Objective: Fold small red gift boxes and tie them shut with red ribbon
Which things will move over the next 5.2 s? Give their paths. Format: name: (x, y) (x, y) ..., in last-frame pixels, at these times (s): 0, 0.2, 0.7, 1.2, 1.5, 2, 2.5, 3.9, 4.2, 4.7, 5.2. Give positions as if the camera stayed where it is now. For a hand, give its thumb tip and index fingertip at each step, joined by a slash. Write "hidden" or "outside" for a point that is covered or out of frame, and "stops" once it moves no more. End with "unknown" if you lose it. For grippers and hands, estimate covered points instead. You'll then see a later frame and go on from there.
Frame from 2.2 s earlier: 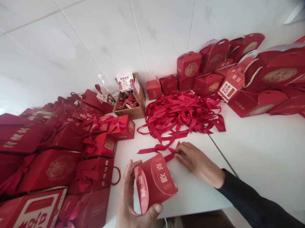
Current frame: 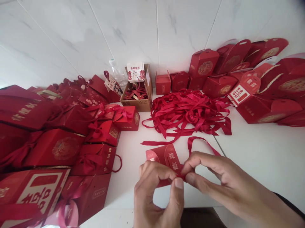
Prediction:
small red gift box with gold characters: (163, 162) (163, 162) (166, 165) (165, 165) (166, 165) (163, 168) (160, 167) (167, 166) (169, 166) (167, 164) (166, 168)
red satin ribbon: (190, 151) (190, 146) (189, 148) (186, 149) (187, 150) (196, 144) (190, 144) (147, 163) (159, 163) (176, 165) (175, 169)
left hand: (174, 174)/(177, 185) (159, 169)/(166, 164) (155, 168)/(162, 157) (157, 165)/(161, 161) (157, 166)/(166, 161) (155, 169)/(158, 161) (150, 175)/(140, 154) (103, 173)/(99, 172) (137, 173)/(145, 173) (145, 157)/(146, 158) (145, 153)/(145, 154)
right hand: (183, 171)/(181, 174) (180, 159)/(180, 166) (175, 156)/(179, 166) (170, 157)/(172, 162) (170, 156)/(172, 161) (162, 160)/(159, 162) (155, 162)/(158, 169) (176, 165)/(172, 144) (188, 162)/(186, 157) (187, 162)/(186, 168) (184, 167)/(194, 174)

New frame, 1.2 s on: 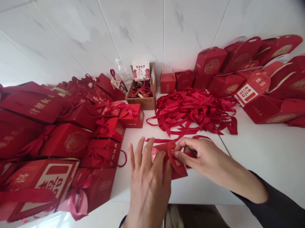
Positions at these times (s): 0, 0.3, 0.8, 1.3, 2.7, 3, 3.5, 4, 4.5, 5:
small red gift box with gold characters: (170, 161) (171, 160) (169, 163) (165, 162) (172, 161) (174, 162) (172, 160) (171, 163) (176, 167) (176, 167)
red satin ribbon: (192, 146) (193, 146) (202, 140) (196, 140) (153, 158) (164, 159) (182, 160) (180, 163) (184, 162) (185, 153)
left hand: (162, 160)/(166, 157) (162, 161)/(171, 157) (161, 164)/(164, 156) (155, 170)/(145, 150) (111, 165)/(107, 165) (143, 168)/(150, 168) (151, 152)/(151, 154) (151, 148)/(150, 150) (149, 151)/(150, 155) (165, 140)/(163, 126)
right hand: (175, 154)/(176, 158) (175, 152)/(176, 157) (168, 155)/(165, 157) (161, 157)/(163, 164) (181, 161)/(177, 141) (193, 159)/(190, 154) (192, 158)/(191, 164) (189, 163)/(198, 171) (201, 164)/(210, 178) (208, 146)/(184, 136)

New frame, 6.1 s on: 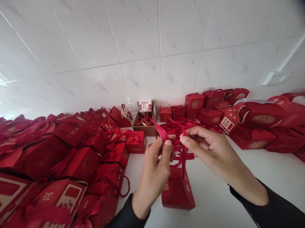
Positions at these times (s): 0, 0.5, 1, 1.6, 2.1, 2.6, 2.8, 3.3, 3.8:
small red gift box with gold characters: (177, 189) (181, 189) (181, 183) (182, 180) (179, 179) (177, 183) (177, 184) (177, 181) (180, 189)
red satin ribbon: (181, 146) (178, 145) (170, 171) (171, 189) (177, 172) (173, 181) (174, 182) (176, 176) (178, 186)
left hand: (171, 138)/(177, 138) (190, 152)/(185, 170) (174, 163)/(184, 155) (176, 170)/(185, 158) (164, 183)/(170, 163) (133, 186)/(150, 199) (157, 193)/(157, 183) (166, 179)/(172, 175) (156, 182)/(163, 184)
right hand: (179, 139)/(181, 142) (180, 149)/(175, 146) (186, 149)/(181, 158) (177, 155)/(169, 156) (189, 160)/(189, 163) (207, 161)/(208, 162) (193, 172)/(205, 188) (183, 163)/(188, 172) (188, 163)/(192, 175)

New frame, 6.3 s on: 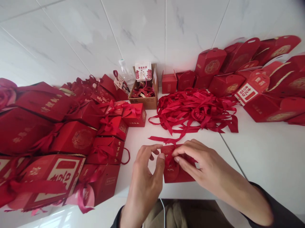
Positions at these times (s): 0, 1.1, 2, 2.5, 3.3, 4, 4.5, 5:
red satin ribbon: (172, 159) (175, 161) (174, 159) (175, 161) (165, 164) (165, 153) (173, 154) (177, 156)
left hand: (161, 153)/(165, 149) (155, 157)/(148, 152) (162, 164)/(168, 147) (153, 160)/(153, 158) (152, 155)/(154, 155) (159, 147)/(152, 142) (171, 155)/(172, 154) (171, 156)/(172, 156)
right hand: (179, 155)/(174, 160) (187, 154)/(183, 156) (185, 155)/(181, 156) (184, 155)/(180, 156) (175, 165)/(172, 171) (178, 157)/(170, 154) (182, 155)/(177, 157) (194, 157)/(188, 156)

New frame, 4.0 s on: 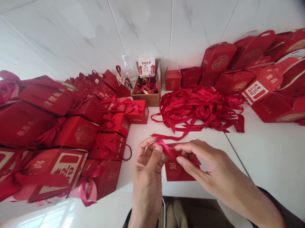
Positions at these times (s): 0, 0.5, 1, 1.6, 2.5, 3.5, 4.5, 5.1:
red satin ribbon: (169, 151) (176, 153) (181, 154) (182, 152) (179, 151) (177, 153) (180, 151) (178, 155)
left hand: (162, 145)/(155, 140) (175, 153)/(175, 152) (174, 155)/(176, 154) (177, 144)/(178, 151) (181, 148)/(184, 156) (180, 151)/(180, 149) (173, 143)/(176, 151) (190, 157)/(193, 164)
right hand: (182, 155)/(173, 152) (186, 153)/(181, 156) (199, 156)/(192, 155) (194, 161)/(181, 161) (186, 149)/(178, 139) (184, 150)/(181, 150) (191, 150)/(185, 148) (185, 152)/(172, 151)

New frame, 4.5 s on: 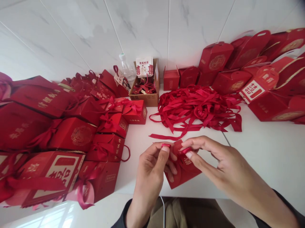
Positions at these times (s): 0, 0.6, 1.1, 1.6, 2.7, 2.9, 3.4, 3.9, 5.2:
red satin ribbon: (178, 151) (176, 156) (176, 154) (176, 154) (177, 156) (175, 155) (175, 158) (177, 159) (178, 160)
left hand: (171, 144)/(174, 151) (188, 158)/(191, 165) (181, 150)/(184, 169) (187, 157)/(188, 154) (177, 150)/(180, 155) (177, 149)/(181, 153) (178, 162)/(180, 153) (167, 158)/(177, 156) (170, 168)/(173, 175)
right hand: (189, 151)/(183, 148) (183, 153)/(170, 152) (184, 148)/(183, 156) (184, 150)/(184, 155) (189, 149)/(185, 150) (181, 157)/(181, 160) (182, 157)/(175, 146) (180, 154)/(173, 150) (184, 150)/(183, 153)

